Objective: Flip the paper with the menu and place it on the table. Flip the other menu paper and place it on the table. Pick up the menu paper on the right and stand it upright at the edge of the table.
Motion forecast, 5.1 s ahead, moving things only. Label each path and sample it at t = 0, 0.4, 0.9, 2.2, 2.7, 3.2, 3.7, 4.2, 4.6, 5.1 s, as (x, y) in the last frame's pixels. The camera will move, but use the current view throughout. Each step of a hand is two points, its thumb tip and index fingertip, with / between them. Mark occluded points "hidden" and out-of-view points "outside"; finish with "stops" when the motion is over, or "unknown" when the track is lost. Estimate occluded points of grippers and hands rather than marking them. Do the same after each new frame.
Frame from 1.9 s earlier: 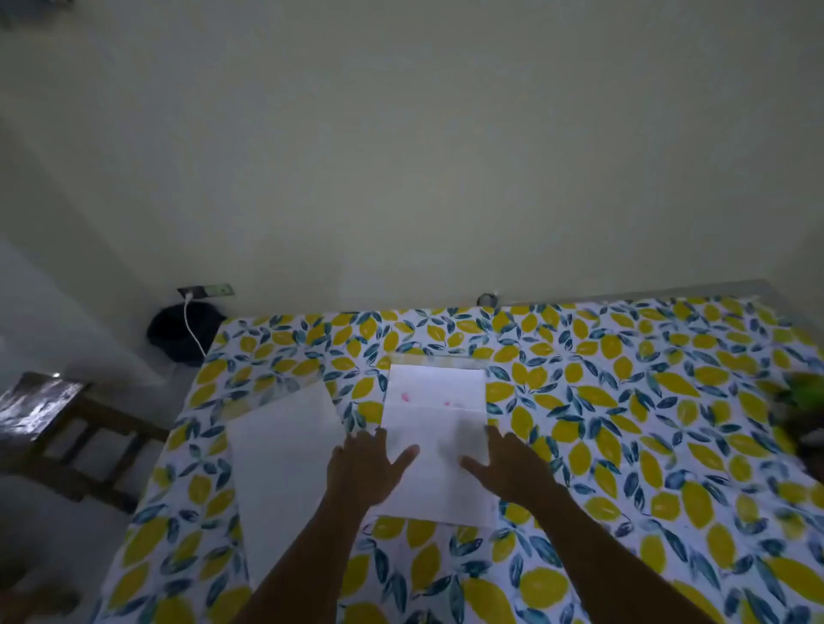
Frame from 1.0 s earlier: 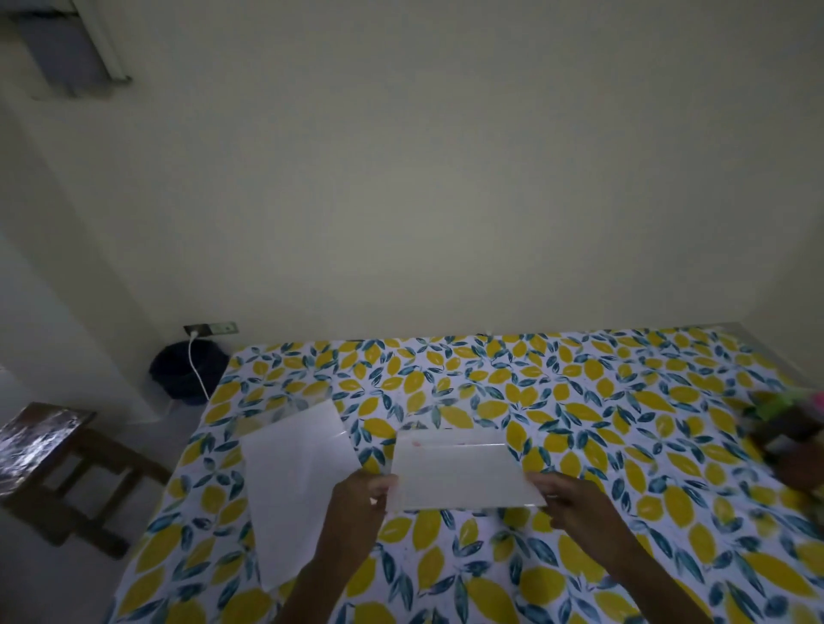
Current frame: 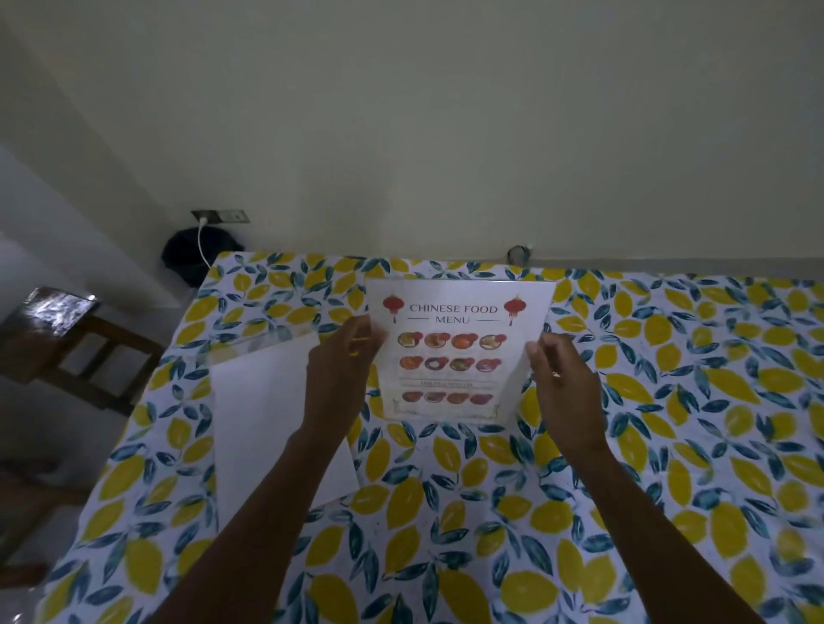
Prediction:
Thai food menu in clear stand: (270, 425) (270, 425) (270, 425) (246, 448) (207, 402) (260, 355) (255, 357) (248, 358) stops
left hand: (381, 333)/(381, 332) (379, 335)/(376, 332) (329, 375)/(320, 352) (130, 477)/(160, 459) (112, 390)/(87, 418) (188, 375)/(190, 374) (189, 386)/(187, 376) (222, 452)/(207, 419) (340, 456)/(332, 417) (413, 394)/(372, 358)
right hand: (534, 346)/(530, 354) (526, 352)/(526, 361) (458, 401)/(477, 388) (325, 485)/(310, 459) (275, 394)/(283, 412) (321, 386)/(329, 405) (317, 389)/(332, 402) (367, 454)/(381, 430) (473, 465)/(483, 437) (518, 408)/(525, 397)

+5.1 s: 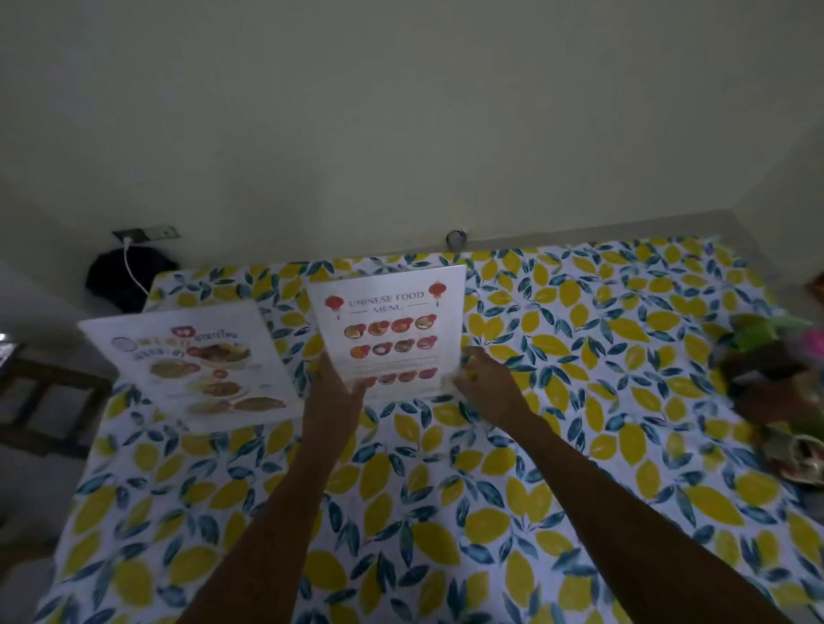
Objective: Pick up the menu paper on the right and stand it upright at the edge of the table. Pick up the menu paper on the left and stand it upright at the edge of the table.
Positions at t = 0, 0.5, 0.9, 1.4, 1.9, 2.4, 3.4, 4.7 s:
Chinese food menu in clear stand: (393, 338) (427, 345) (564, 311) (693, 222) (714, 206) (728, 207) (760, 205) hidden
left hand: (367, 380)/(326, 354) (382, 379)/(367, 363) (503, 343)/(492, 327) (634, 262)/(618, 255) (662, 236)/(649, 228) (674, 238)/(658, 237) (691, 262)/(651, 247) (225, 482)/(174, 466)
right hand: (458, 376)/(463, 366) (495, 375)/(493, 370) (630, 354)/(632, 358) (753, 255)/(751, 250) (752, 239)/(747, 237) (754, 243)/(756, 243) (770, 261)/(769, 249) (313, 441)/(328, 387)

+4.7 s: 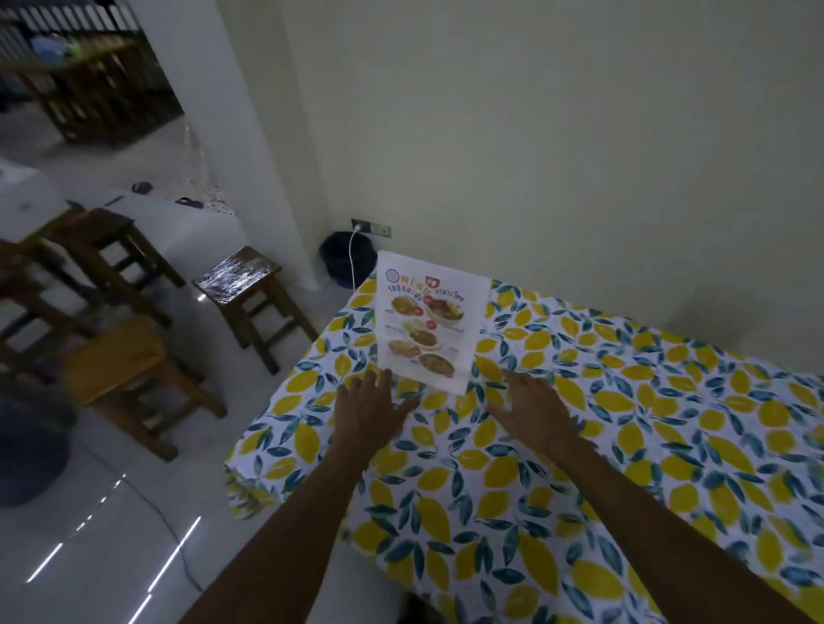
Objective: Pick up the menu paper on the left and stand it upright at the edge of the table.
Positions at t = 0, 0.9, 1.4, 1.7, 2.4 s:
Thai food menu in clear stand: (426, 324) (422, 285) (418, 235) stops
left hand: (416, 396)/(383, 371) (382, 310)/(378, 309) (385, 260)/(389, 255) (388, 260)/(392, 257) (382, 271)/(377, 263)
right hand: (485, 403)/(508, 372) (448, 338)/(458, 345) (440, 279)/(450, 284) stops

